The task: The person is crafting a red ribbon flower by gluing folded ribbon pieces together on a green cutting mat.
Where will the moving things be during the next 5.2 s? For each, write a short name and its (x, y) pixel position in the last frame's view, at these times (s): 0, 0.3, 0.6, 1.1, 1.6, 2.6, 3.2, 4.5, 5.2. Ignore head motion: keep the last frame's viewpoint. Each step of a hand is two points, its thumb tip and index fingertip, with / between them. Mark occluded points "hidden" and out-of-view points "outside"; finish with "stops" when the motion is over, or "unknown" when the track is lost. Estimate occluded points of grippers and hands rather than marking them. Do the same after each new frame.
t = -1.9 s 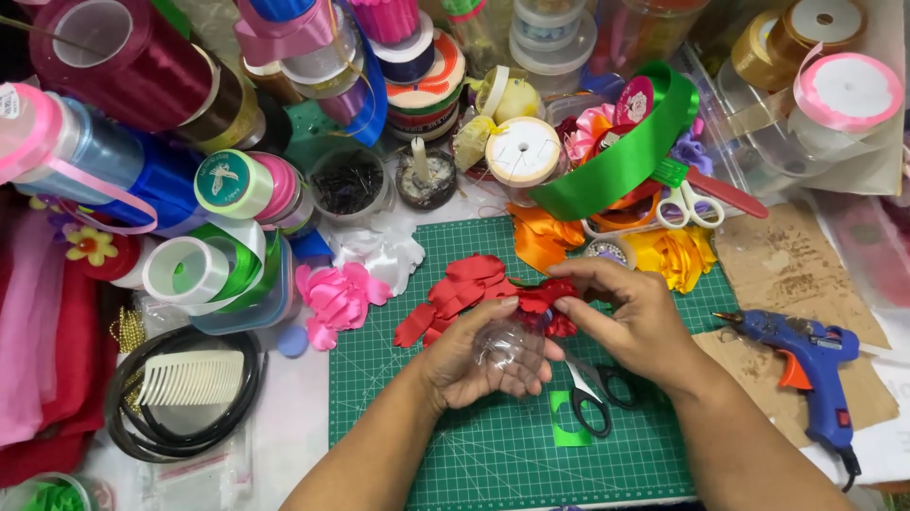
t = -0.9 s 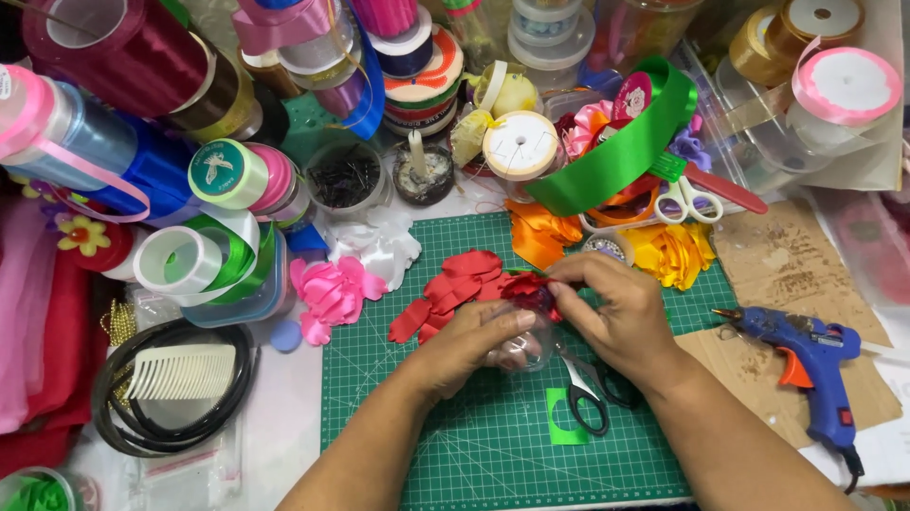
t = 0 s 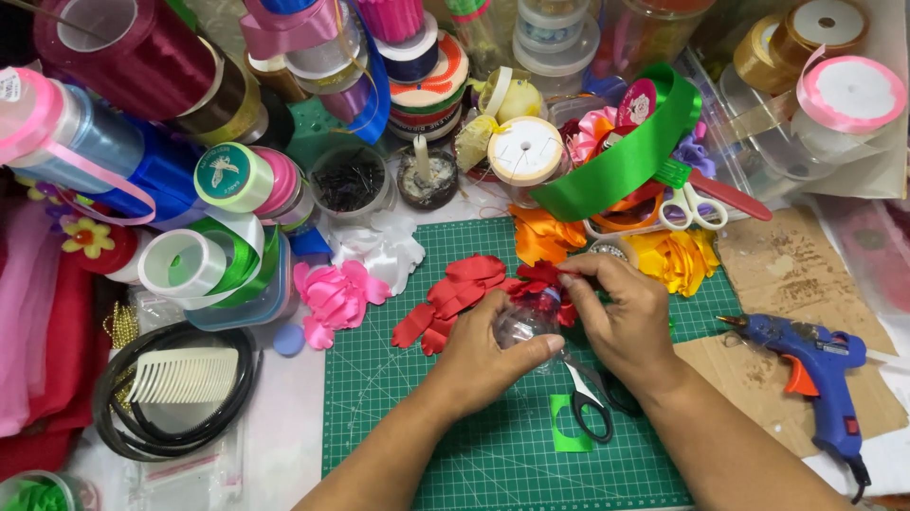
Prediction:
small clear plastic bottle: (526, 324) (523, 321) (524, 319) (527, 322) (532, 324) (540, 326) (545, 322) (547, 315) (550, 314)
red ribbon flower: (546, 288) (549, 286) (549, 276) (553, 281) (553, 280) (562, 273) (565, 274) (574, 269) (568, 275)
left hand: (566, 340)/(533, 323) (564, 350)/(526, 314) (566, 351)/(515, 288) (565, 349)/(523, 286) (570, 349)/(538, 273) (562, 352)/(542, 281) (535, 332)/(545, 303) (555, 331)/(545, 293) (538, 317)/(565, 309)
right hand: (568, 273)/(556, 267) (575, 271)/(567, 269) (553, 287)/(551, 267) (574, 269)/(567, 271) (551, 290)/(551, 276) (585, 265)/(587, 259) (583, 266)/(583, 251) (588, 259)/(587, 243) (578, 274)/(573, 249)

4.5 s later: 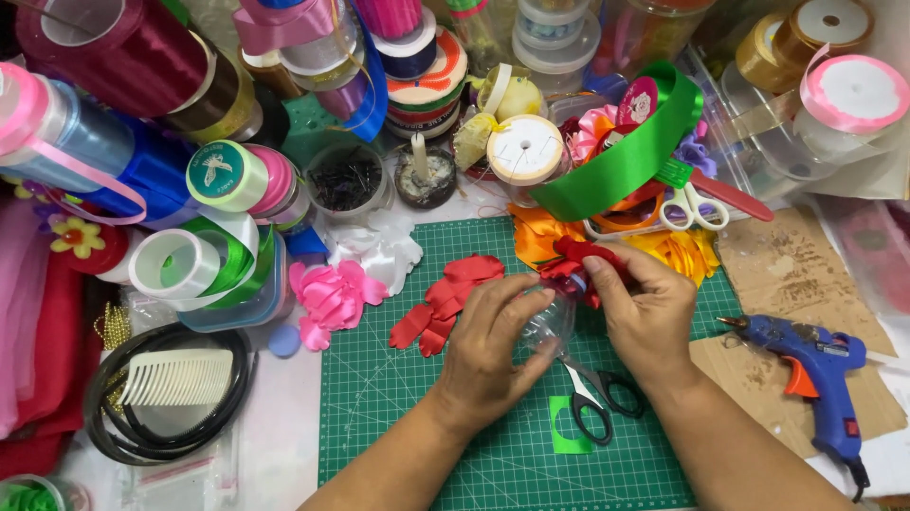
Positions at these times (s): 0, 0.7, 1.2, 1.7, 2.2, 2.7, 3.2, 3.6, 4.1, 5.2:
small clear plastic bottle: (547, 317) (551, 316) (556, 314) (557, 324) (540, 321) (494, 303) (397, 227) (458, 243) (470, 239) (470, 239)
left hand: (555, 333)/(546, 295) (539, 318)/(566, 311) (559, 338)/(587, 332) (564, 341)/(594, 335) (572, 342)/(543, 299) (514, 335)/(472, 268) (386, 236)/(381, 219) (480, 258)/(443, 215) (558, 281)/(533, 226) (548, 272)/(546, 251)
right hand: (589, 260)/(588, 243) (578, 275)/(574, 250) (600, 256)/(595, 248) (578, 272)/(572, 268) (581, 269)/(579, 260) (608, 250)/(607, 248) (609, 257)/(608, 231) (594, 266)/(586, 235) (582, 277)/(586, 238) (576, 289)/(580, 267)

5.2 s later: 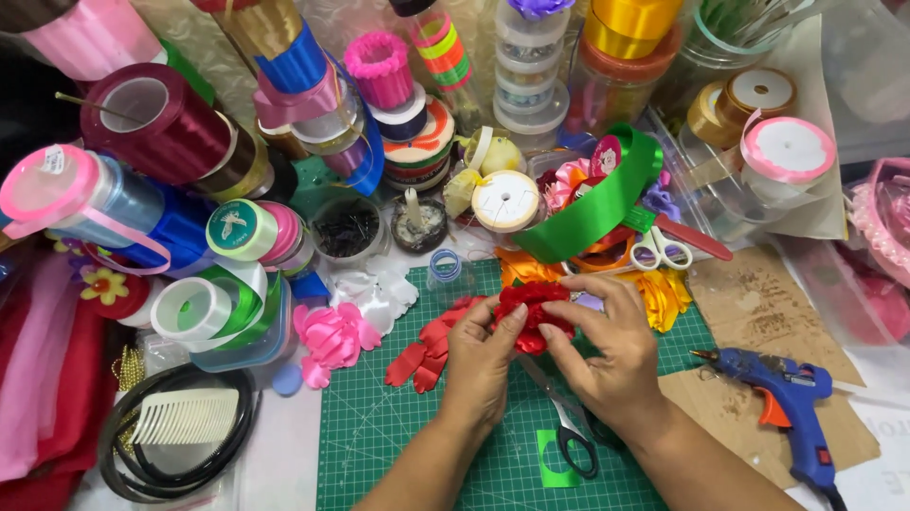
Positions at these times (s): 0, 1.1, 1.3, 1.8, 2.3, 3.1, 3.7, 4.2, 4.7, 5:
left hand: (523, 308)/(523, 290) (542, 319)/(529, 292) (539, 313)/(534, 289) (528, 315)/(541, 293) (540, 324)/(530, 287) (521, 312)/(531, 305) (525, 316)/(519, 285) (525, 311)/(534, 306) (510, 305)/(515, 288) (517, 314)/(518, 287)
right hand: (544, 323)/(547, 304) (551, 318)/(548, 317) (562, 308)/(557, 312) (566, 306)/(570, 301) (556, 315)/(554, 309) (551, 323)/(547, 319) (544, 321)/(547, 307) (532, 326)/(537, 321) (530, 339)/(532, 323) (545, 320)/(546, 315)

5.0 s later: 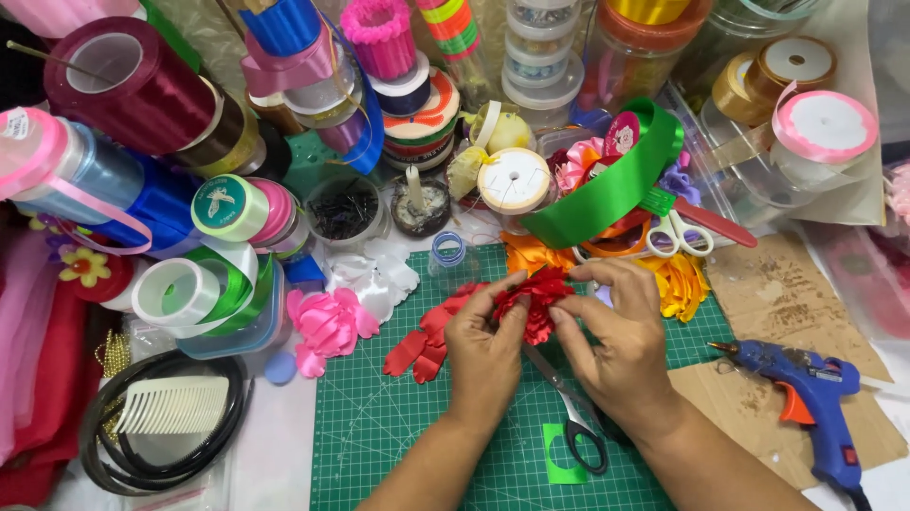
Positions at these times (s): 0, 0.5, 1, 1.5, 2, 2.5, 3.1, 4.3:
red ribbon flower: (533, 302) (536, 304) (556, 306) (564, 303) (565, 313) (551, 304) (531, 305) (541, 308)
left hand: (524, 300)/(524, 271) (532, 303)/(527, 274) (515, 296)/(526, 265) (536, 306)/(515, 271) (523, 292)/(532, 268) (550, 308)/(560, 278) (508, 291)/(532, 261) (524, 301)/(541, 263)
right hand: (554, 306)/(555, 301) (556, 315)/(551, 307) (570, 302)/(562, 304) (571, 311)/(569, 310) (564, 315)/(569, 318) (549, 305)/(560, 314) (570, 305)/(563, 298) (533, 328)/(544, 325)

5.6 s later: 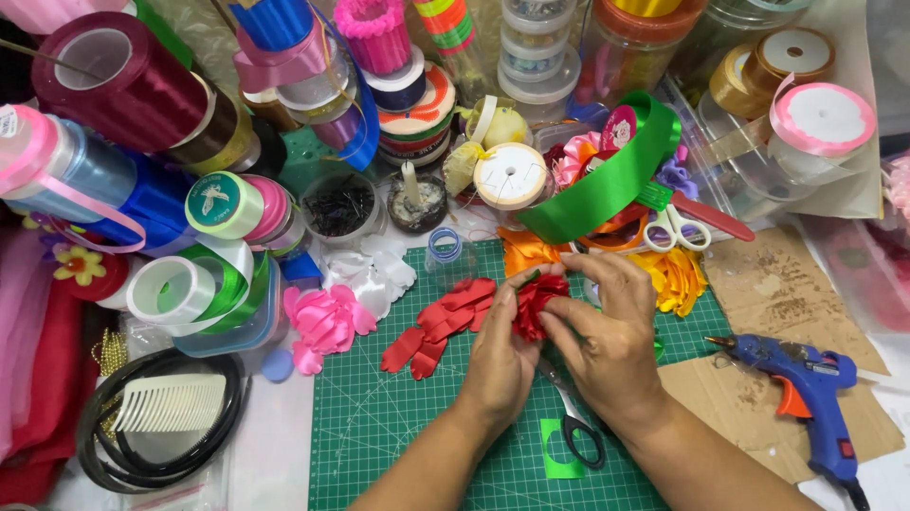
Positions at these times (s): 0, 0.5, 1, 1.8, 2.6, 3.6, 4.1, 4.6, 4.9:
left hand: (508, 291)/(540, 269) (521, 312)/(550, 271) (546, 310)/(553, 267) (533, 304)/(555, 277) (536, 306)/(548, 267) (522, 296)/(534, 261) (530, 298)/(538, 267) (534, 299)/(542, 263) (540, 305)/(544, 261)
right hand: (538, 307)/(545, 303) (550, 309)/(550, 309) (547, 307)/(561, 310) (557, 316)/(559, 318) (549, 311)/(555, 303) (575, 301)/(566, 301) (550, 310)/(560, 303) (579, 295)/(576, 290) (567, 303)/(555, 292)

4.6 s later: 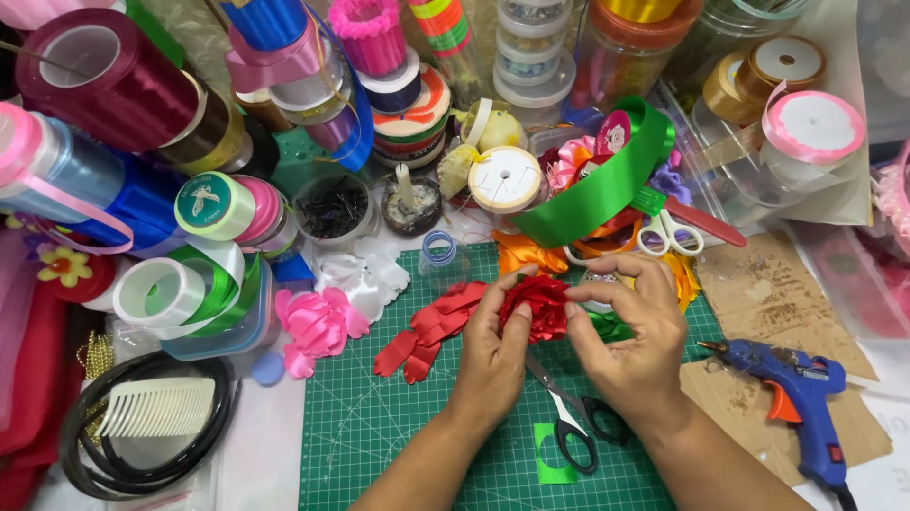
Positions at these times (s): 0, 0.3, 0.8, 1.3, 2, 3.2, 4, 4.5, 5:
left hand: (528, 303)/(536, 266) (533, 309)/(538, 265) (524, 300)/(528, 260) (535, 302)/(528, 264) (539, 309)/(524, 266) (542, 317)/(538, 267) (544, 315)/(538, 270) (530, 316)/(542, 275) (526, 309)/(532, 268)
right hand: (573, 300)/(570, 295) (560, 308)/(549, 296) (565, 311)/(566, 305) (562, 311)/(562, 312) (539, 318)/(551, 307) (559, 301)/(556, 300) (551, 310)/(543, 306) (553, 304)/(551, 302) (551, 305)/(544, 314)

